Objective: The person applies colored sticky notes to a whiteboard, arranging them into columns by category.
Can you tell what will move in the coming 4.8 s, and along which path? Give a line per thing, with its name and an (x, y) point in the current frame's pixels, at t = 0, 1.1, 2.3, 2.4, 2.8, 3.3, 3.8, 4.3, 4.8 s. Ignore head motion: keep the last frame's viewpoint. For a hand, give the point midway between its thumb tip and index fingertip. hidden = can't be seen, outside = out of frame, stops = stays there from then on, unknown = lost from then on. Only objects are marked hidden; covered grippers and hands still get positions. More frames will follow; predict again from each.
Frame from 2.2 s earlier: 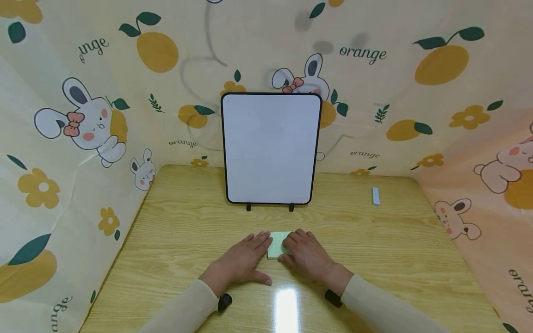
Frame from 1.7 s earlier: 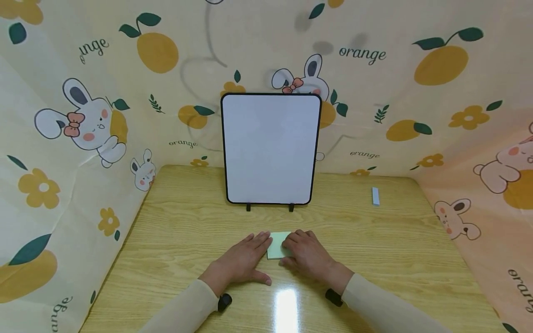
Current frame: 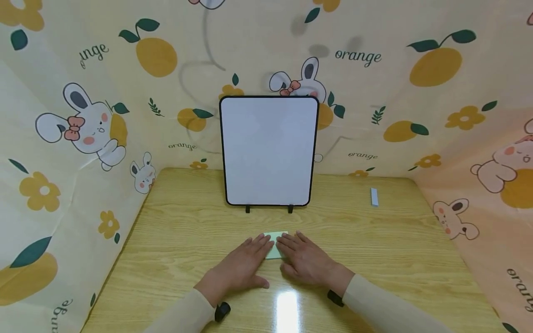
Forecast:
green sticky note: (276, 244) (273, 247) (273, 245) (273, 245) (273, 245) (274, 243) (273, 242) (273, 240) (274, 232)
right hand: (284, 252) (282, 254) (287, 253) (287, 253) (288, 253) (289, 249) (289, 245) (288, 236) (289, 225)

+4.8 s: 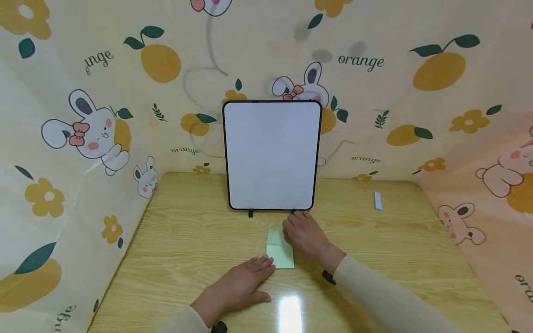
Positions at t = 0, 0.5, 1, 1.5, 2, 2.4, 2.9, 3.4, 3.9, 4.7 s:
green sticky note: (277, 237) (279, 232) (283, 205) (268, 164) (255, 146) (253, 142) (252, 143) (253, 147) stops
right hand: (293, 230) (294, 224) (298, 209) (282, 172) (270, 154) (267, 149) (264, 150) (259, 157) (260, 162) (261, 169)

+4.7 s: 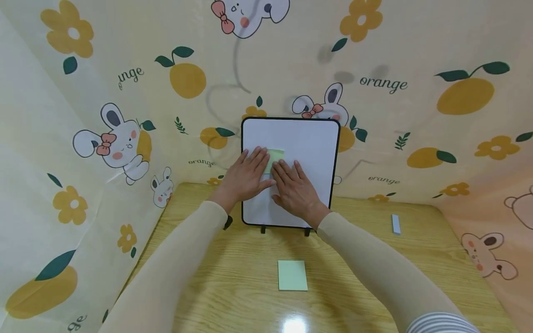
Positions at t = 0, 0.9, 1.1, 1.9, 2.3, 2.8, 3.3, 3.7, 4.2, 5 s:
right hand: (277, 183) (282, 168) (285, 169) (273, 168) (285, 168) (287, 184) (279, 167) (284, 170) (283, 191) (299, 221)

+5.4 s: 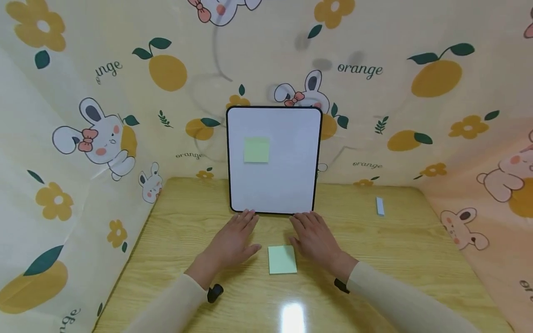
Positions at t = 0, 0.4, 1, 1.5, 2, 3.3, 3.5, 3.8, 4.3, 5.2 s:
left hand: (264, 230) (276, 259) unknown
right hand: (295, 228) (296, 254) (291, 270) (289, 270) (289, 267) (289, 266) (290, 267) (289, 267) (290, 265) (293, 263)

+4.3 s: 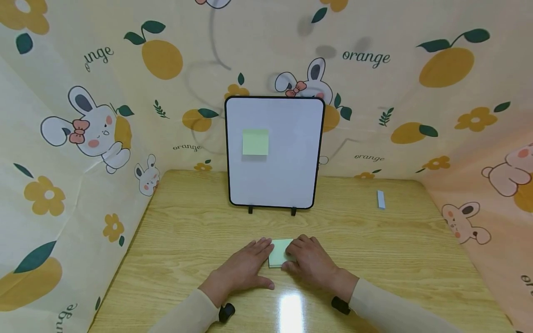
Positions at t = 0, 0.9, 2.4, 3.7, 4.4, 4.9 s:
green sticky note: (281, 252) (280, 249) (278, 248) (279, 247) (280, 238) (280, 233)
right hand: (290, 260) (293, 258) (292, 255) (293, 245) (294, 233) (296, 225)

